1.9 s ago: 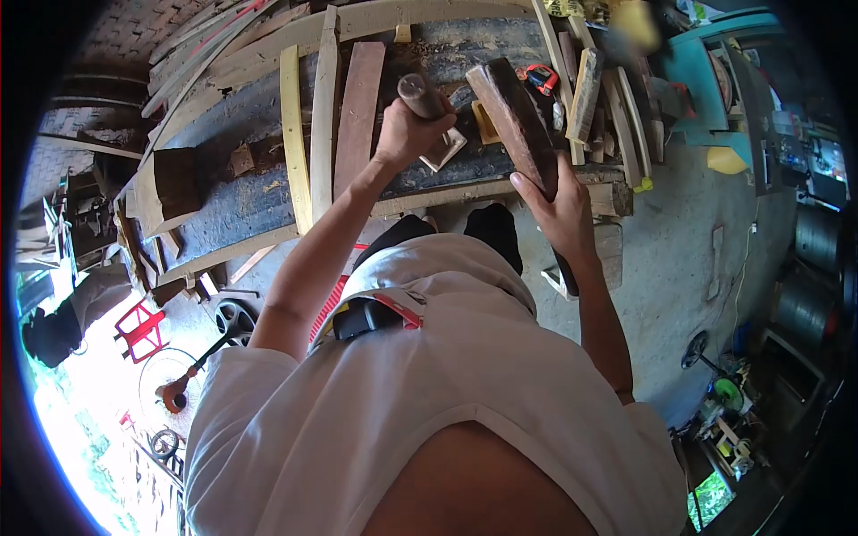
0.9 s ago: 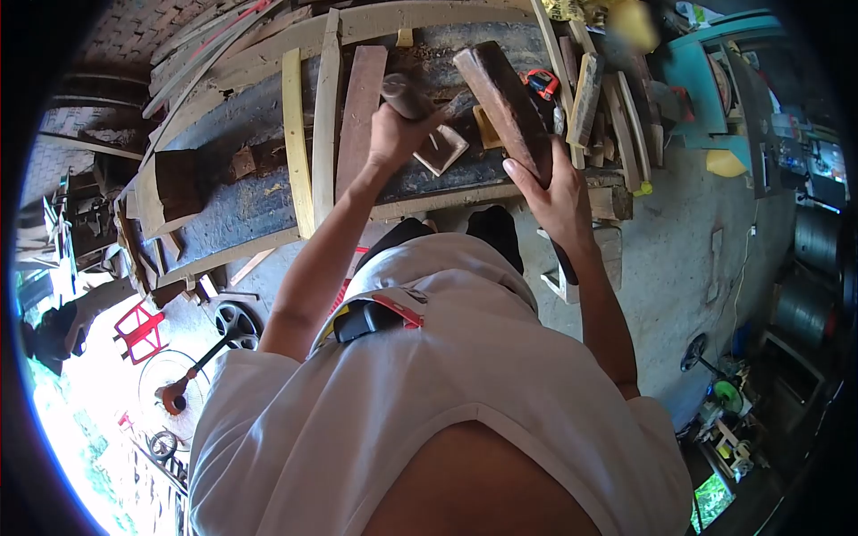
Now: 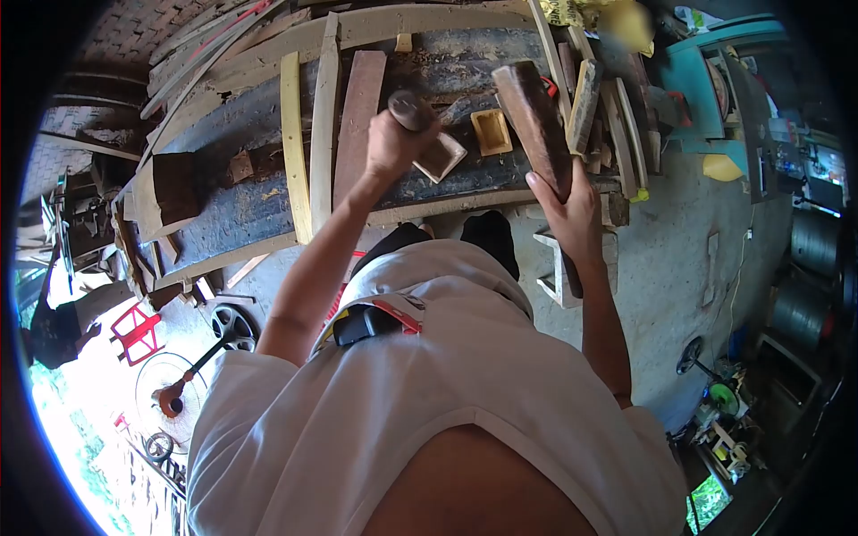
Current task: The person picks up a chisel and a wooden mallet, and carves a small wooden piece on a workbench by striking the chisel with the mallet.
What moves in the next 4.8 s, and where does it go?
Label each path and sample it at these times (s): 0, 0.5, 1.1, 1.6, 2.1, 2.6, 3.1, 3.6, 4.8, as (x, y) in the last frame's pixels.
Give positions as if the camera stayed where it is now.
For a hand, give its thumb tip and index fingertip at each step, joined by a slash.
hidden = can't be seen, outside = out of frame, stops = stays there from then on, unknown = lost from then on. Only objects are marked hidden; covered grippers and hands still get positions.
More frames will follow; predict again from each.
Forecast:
chisel with round wooden handle: (413, 118) (476, 118) (482, 106) (488, 96) (516, 138) (510, 151) (469, 83) (481, 98) (503, 86)
dark wooden club mallet: (544, 150) (560, 164) (546, 153) (595, 151) (593, 135) (556, 149) (580, 146) (569, 144) (589, 136)
left hand: (439, 126)/(432, 118) (503, 133)/(500, 123) (528, 174)/(533, 152) (504, 118)/(496, 107) (520, 152)/(523, 132) (520, 165)/(521, 143) (497, 101)/(481, 93) (501, 115)/(493, 97) (514, 103)/(503, 87)
right hand: (530, 175)/(555, 158) (549, 187)/(571, 177) (547, 191)/(571, 163) (578, 176)/(593, 166) (572, 178)/(596, 156) (543, 190)/(570, 165) (565, 171)/(583, 160) (559, 172)/(578, 158) (577, 154)/(587, 149)

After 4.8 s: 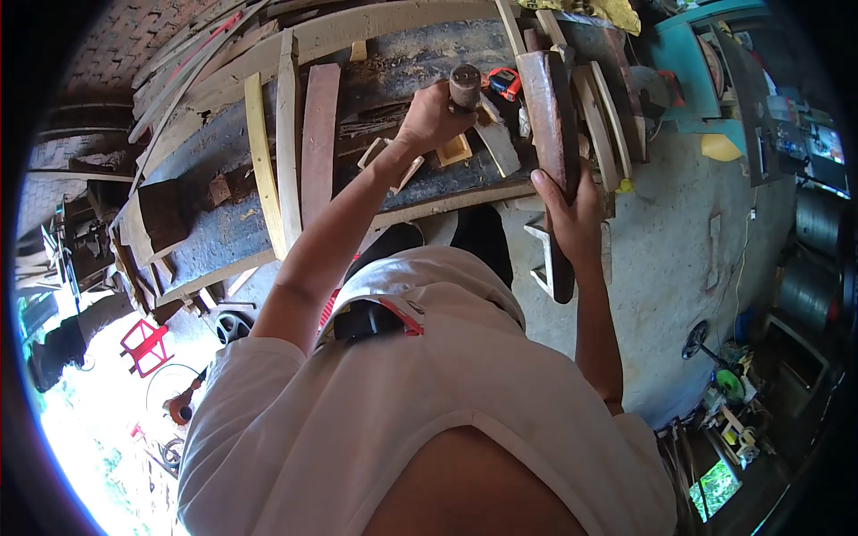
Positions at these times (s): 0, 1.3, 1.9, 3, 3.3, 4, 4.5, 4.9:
chisel with round wooden handle: (463, 96) (458, 132) (479, 124) (474, 138) (457, 156) (464, 134) stops
dark wooden club mallet: (554, 147) (531, 131) (529, 91) (525, 99) stops
left hand: (474, 114)/(463, 97) (449, 145)/(464, 124) (459, 146)/(484, 136) (392, 198)/(387, 145) (387, 196)/(383, 161) (386, 197)/(380, 158) (381, 197)/(381, 158) (402, 196)/(378, 147)
right hand: (537, 173)/(552, 162) (519, 134)/(546, 113) (524, 156)/(539, 126) (459, 171)/(478, 170) (465, 197)/(485, 186) (479, 182)/(501, 166) (487, 155)/(497, 139) (464, 172)/(476, 132)

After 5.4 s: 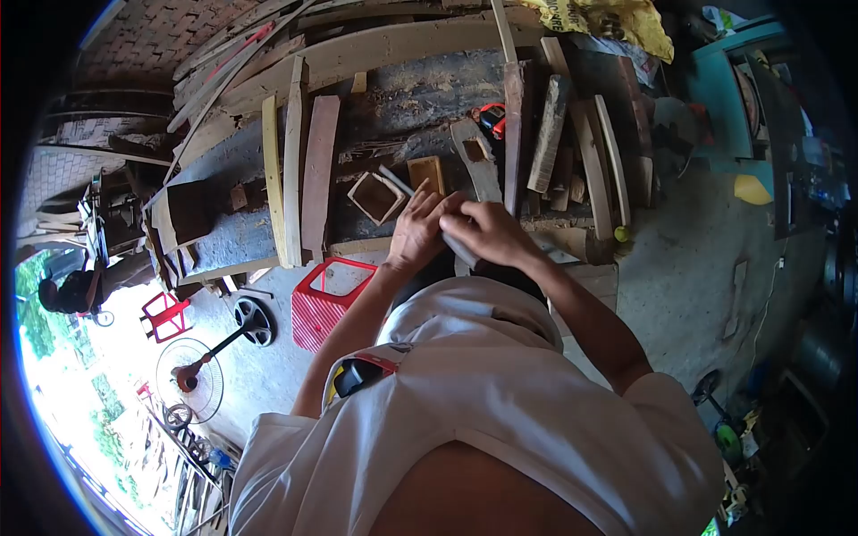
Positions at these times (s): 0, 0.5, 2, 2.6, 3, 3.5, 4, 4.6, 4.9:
chisel with round wooden handle: (429, 217) (322, 197) (329, 203) (337, 206) (342, 209) (348, 210) (329, 194) (314, 200) (306, 204)
dark wooden club mallet: (513, 137) (513, 136) (344, 176) (323, 202) (350, 178) (321, 182) (369, 162) (315, 202) (360, 168)
left hand: (450, 224)/(458, 195) (352, 178)/(345, 181) (366, 191)/(358, 182) (377, 195)/(366, 181) (374, 199)/(367, 189) (377, 199)/(372, 190) (369, 193)/(362, 182) (380, 209)/(372, 189) (346, 201)/(340, 183)
right hand: (450, 219)/(462, 217) (502, 149)/(524, 110) (368, 204)/(374, 153) (359, 232)/(340, 168) (377, 210)/(381, 155) (363, 229)/(359, 153) (385, 193)/(392, 148) (354, 233)/(348, 166) (380, 200)/(386, 155)

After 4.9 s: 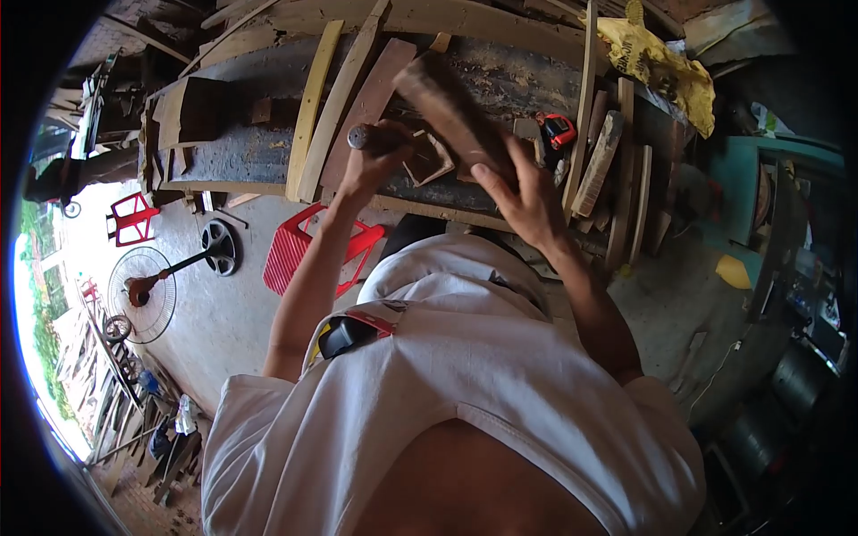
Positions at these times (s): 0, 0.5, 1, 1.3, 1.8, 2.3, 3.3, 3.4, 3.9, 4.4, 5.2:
chisel with round wooden handle: (375, 139) (403, 150) (407, 150) (408, 150) (411, 150) hidden hidden hidden (385, 144) (390, 147) (399, 152)
dark wooden club mallet: (464, 127) (472, 119) (412, 130) (428, 148) (545, 169) (428, 161) (422, 152) (426, 158) (479, 137) (407, 172) (400, 116)
left hand: (412, 153)/(412, 133) (428, 176)/(430, 160) (447, 164)/(443, 140) (460, 179)/(460, 151) (432, 169)/(433, 148) (442, 188)/(440, 162) (436, 185)/(446, 151) (435, 189)/(442, 154) (411, 165)/(415, 153) (417, 185)/(424, 156) (420, 168)/(425, 138)
right hand: (477, 167)/(489, 127) (486, 165)/(499, 120) (446, 184)/(462, 108) (450, 190)/(466, 122) (540, 185)/(548, 162) (445, 207)/(451, 142) (448, 197)/(466, 125) (441, 199)/(447, 135) (482, 168)/(499, 125) (426, 210)/(429, 141) (420, 174)/(440, 106)

